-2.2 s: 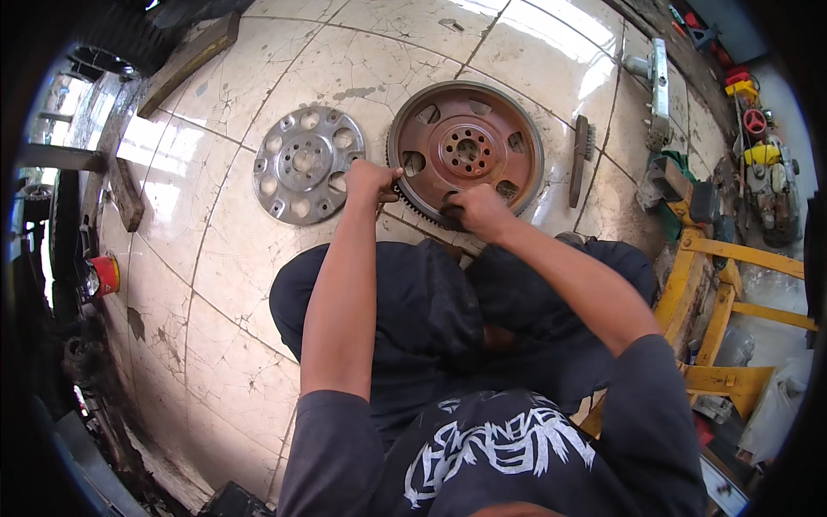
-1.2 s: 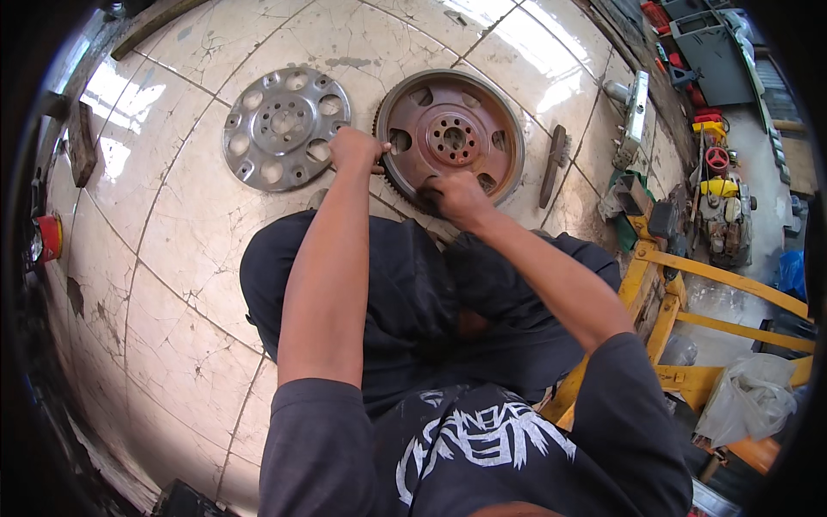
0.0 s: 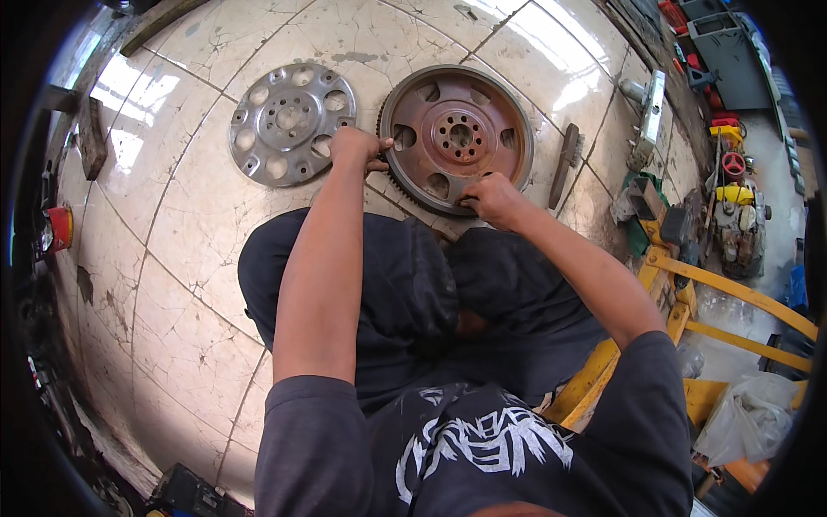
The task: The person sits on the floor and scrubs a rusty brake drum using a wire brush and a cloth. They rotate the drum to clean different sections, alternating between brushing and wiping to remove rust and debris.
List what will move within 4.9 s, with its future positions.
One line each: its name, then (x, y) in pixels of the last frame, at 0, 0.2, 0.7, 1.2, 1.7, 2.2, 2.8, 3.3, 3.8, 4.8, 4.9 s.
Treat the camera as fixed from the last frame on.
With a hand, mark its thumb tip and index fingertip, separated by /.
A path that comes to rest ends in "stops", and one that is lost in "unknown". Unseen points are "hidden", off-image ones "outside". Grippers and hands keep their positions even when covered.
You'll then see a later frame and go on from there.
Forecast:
small folded dark abrasive cloth: (465, 202) (425, 184) (432, 199) (494, 175) (436, 203) (443, 203) (420, 172) (419, 168) (412, 162) (405, 166) (407, 177)
left hand: (390, 141)/(374, 149) (396, 139)/(382, 147) (394, 143)/(376, 149) (381, 108)/(351, 102) (385, 111)/(363, 123) (392, 115)/(370, 126) (404, 115)/(391, 130) (407, 113)/(390, 134) (407, 117)/(392, 136) (395, 117)/(374, 133) (391, 116)/(371, 133)
right hand: (458, 202)/(453, 197) (429, 185)/(423, 180) (444, 199)/(437, 199) (510, 178)/(501, 174) (447, 204)/(440, 204) (439, 201)/(436, 196) (415, 170)/(420, 169) (415, 162)/(415, 161) (411, 162)/(407, 160) (408, 162)/(407, 161) (412, 174)/(409, 174)

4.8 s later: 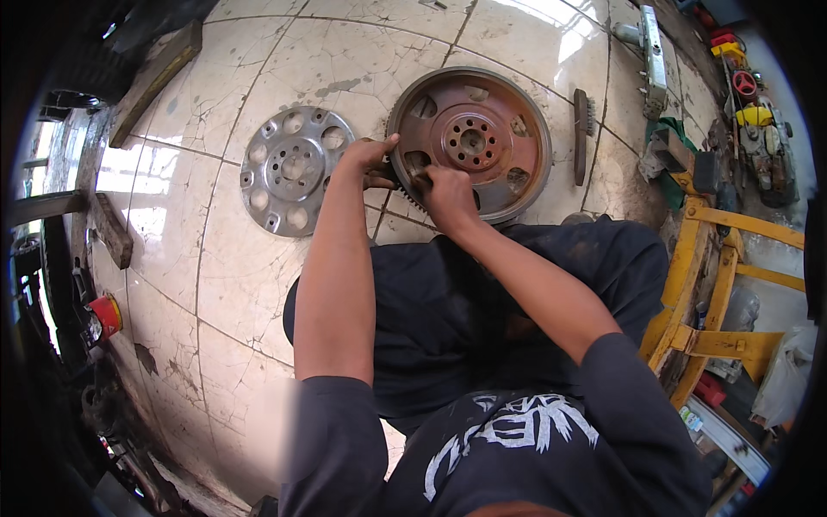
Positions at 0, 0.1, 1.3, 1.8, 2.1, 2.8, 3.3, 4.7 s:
small folded dark abrasive cloth: (421, 182) (426, 194) (421, 180) (427, 187) (442, 201) (469, 212) (495, 211) (510, 170)
left hand: (397, 134)/(382, 154) (393, 135)/(379, 155) (402, 134)/(385, 151) (402, 133)/(388, 152) (399, 132)/(384, 152) (390, 133)/(382, 154) (394, 134)/(381, 155) (397, 110)/(372, 110)
right hand: (423, 178)/(421, 176) (430, 190)/(427, 189) (424, 180)/(421, 177) (433, 186)/(426, 181) (444, 198)/(438, 195) (480, 209)/(469, 206) (499, 209)/(493, 207) (506, 176)/(503, 164)

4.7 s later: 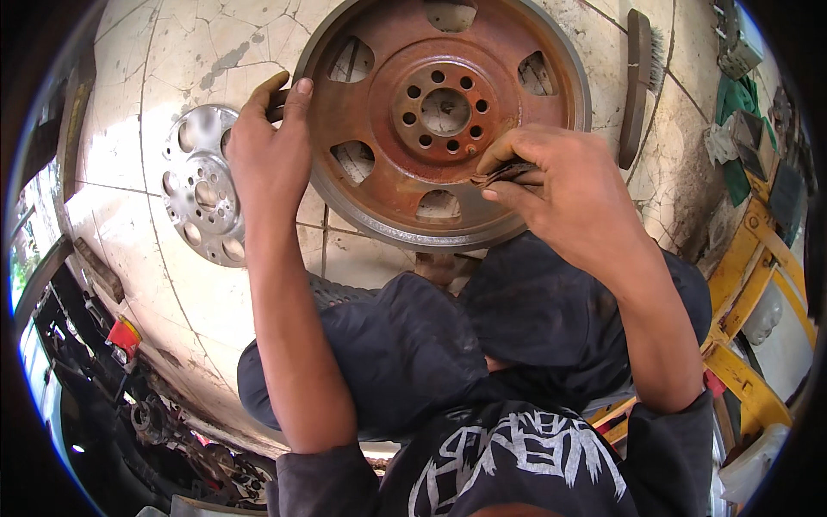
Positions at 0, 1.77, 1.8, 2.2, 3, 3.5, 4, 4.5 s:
rusty toothed flywheel (brake drum): (443, 114) (412, 109) (415, 120) (411, 90) (436, 66) (437, 103) (445, 110) (443, 108)
small folded dark abrasive cloth: (507, 172) (470, 115) (511, 88) (552, 36) outside (509, 61) (540, 170) (517, 191)
left hand: (304, 82)/(278, 83) (298, 127)/(282, 130) (298, 126)/(282, 129) (290, 103)/(277, 106) (345, 146)/(324, 151) (376, 197)/(371, 177) (386, 199)/(388, 201) (372, 191)/(382, 187)
right hand: (500, 185)/(496, 160) (474, 125)/(474, 110) (494, 101)/(497, 87) (541, 31)/(548, 29) outside (499, 72)/(500, 55) (542, 178)/(537, 166) (525, 193)/(517, 184)

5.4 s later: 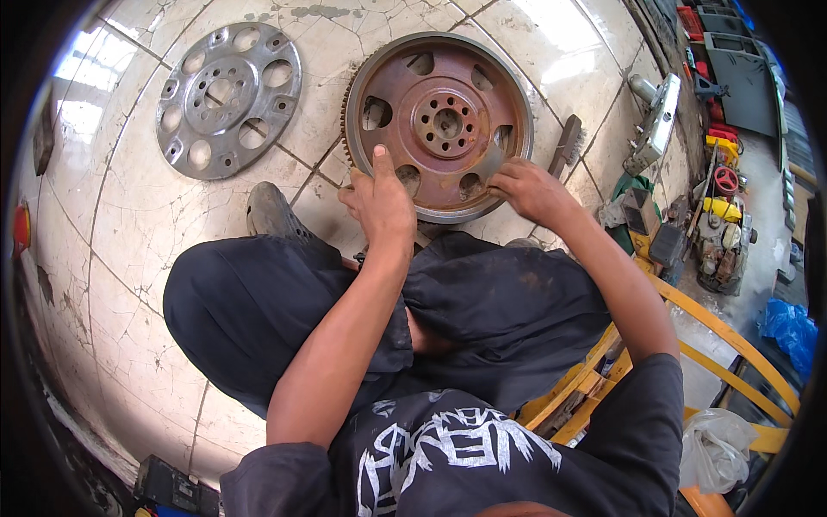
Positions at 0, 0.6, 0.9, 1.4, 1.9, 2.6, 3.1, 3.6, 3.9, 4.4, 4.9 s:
rusty toothed flywheel (brake drum): (442, 127) (441, 126) (441, 125) (441, 126) (450, 127) (439, 115) (439, 116) (442, 118) (444, 122) (432, 112) (451, 121)
small folded dark abrasive cloth: (495, 191) (484, 194) (468, 209) (474, 201) (446, 210) (392, 182) (407, 192) (401, 192) (408, 194) (383, 182) (387, 177)
left hand: (377, 146)/(355, 172) (376, 144)/(356, 171) (377, 143)/(359, 170) (379, 142)/(362, 170) (384, 136)/(370, 162) (354, 125)/(359, 134) (357, 119)/(354, 132) (354, 111)/(363, 140) (360, 106)/(365, 138) (342, 119)/(351, 133) (369, 114)/(377, 132)
right hand: (498, 191)/(492, 183) (490, 202)/(484, 195) (471, 214)/(472, 207) (478, 205)/(480, 199) (448, 210)/(451, 211) (399, 188)/(411, 194) (394, 190)/(411, 192) (386, 196)/(409, 193) (395, 193)/(406, 184) (375, 190)/(385, 177) (375, 182)/(393, 167)

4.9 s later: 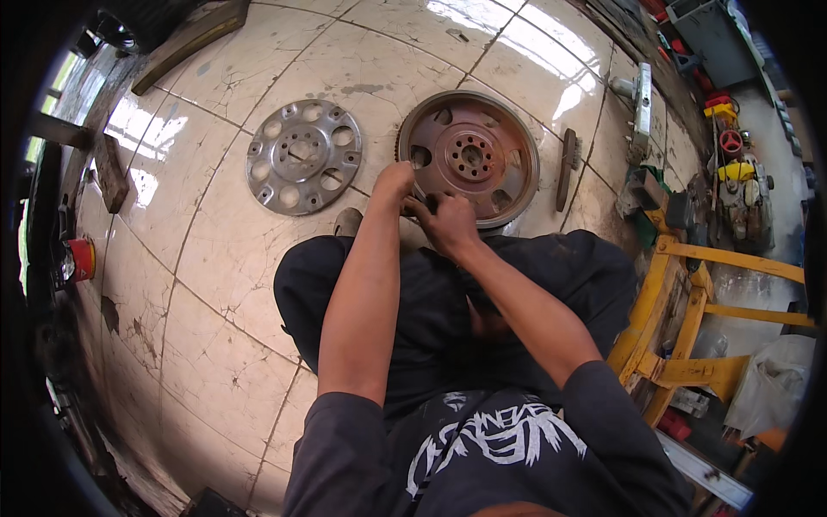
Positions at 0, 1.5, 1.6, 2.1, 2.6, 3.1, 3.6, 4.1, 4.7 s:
rusty toothed flywheel (brake drum): (469, 158) (452, 151) (451, 151) (461, 155) (465, 156) (456, 155) (462, 156) stops
small folded dark abrasive cloth: (429, 206) (455, 222) (443, 215) (480, 219) (477, 223) (428, 212) (441, 215) (444, 221) (405, 185)
left hand: (405, 165)/(414, 179) (385, 150)/(387, 167) (387, 147)/(391, 164) (401, 147)/(401, 166) (410, 146)/(402, 167) (395, 149)/(393, 173) (417, 170)/(400, 174) (411, 144)/(409, 152) (403, 142)/(399, 147)
right hand: (420, 209)/(432, 198) (457, 224)/(463, 222) (452, 225)/(450, 213) (474, 224)/(483, 215) (475, 232)/(488, 223) (425, 223)/(434, 218) (435, 225)/(446, 205) (430, 226)/(435, 203) (396, 199)/(405, 175)

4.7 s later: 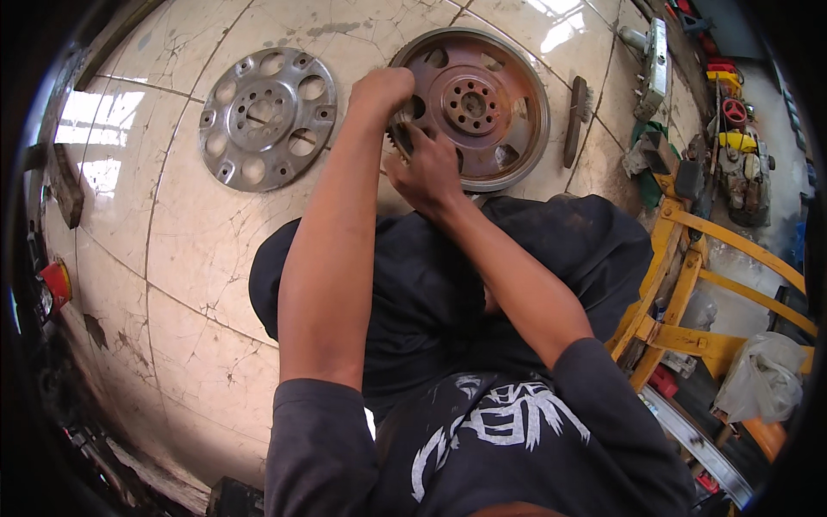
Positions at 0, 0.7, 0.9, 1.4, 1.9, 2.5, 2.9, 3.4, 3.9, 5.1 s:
small folded dark abrasive cloth: (402, 138) (399, 126) (424, 163) (415, 150) hidden hidden hidden hidden (418, 145) (425, 140)
left hand: (399, 88)/(392, 93) (393, 82)/(390, 87) (398, 83)/(395, 93) (399, 83)/(396, 96) (378, 70)/(374, 96) (368, 75)/(363, 102) (373, 76)/(370, 101) (377, 77)/(377, 97) (402, 87)/(400, 97) (397, 56)/(396, 79)
right hand: (392, 156)/(402, 127) (391, 142)/(399, 124) (410, 168)/(419, 143) (404, 152)/(414, 143) (372, 127)/(388, 105) (400, 169)/(407, 148) (395, 167)/(404, 148) (401, 160)/(411, 151) (407, 156)/(412, 152) (418, 141)/(417, 136)

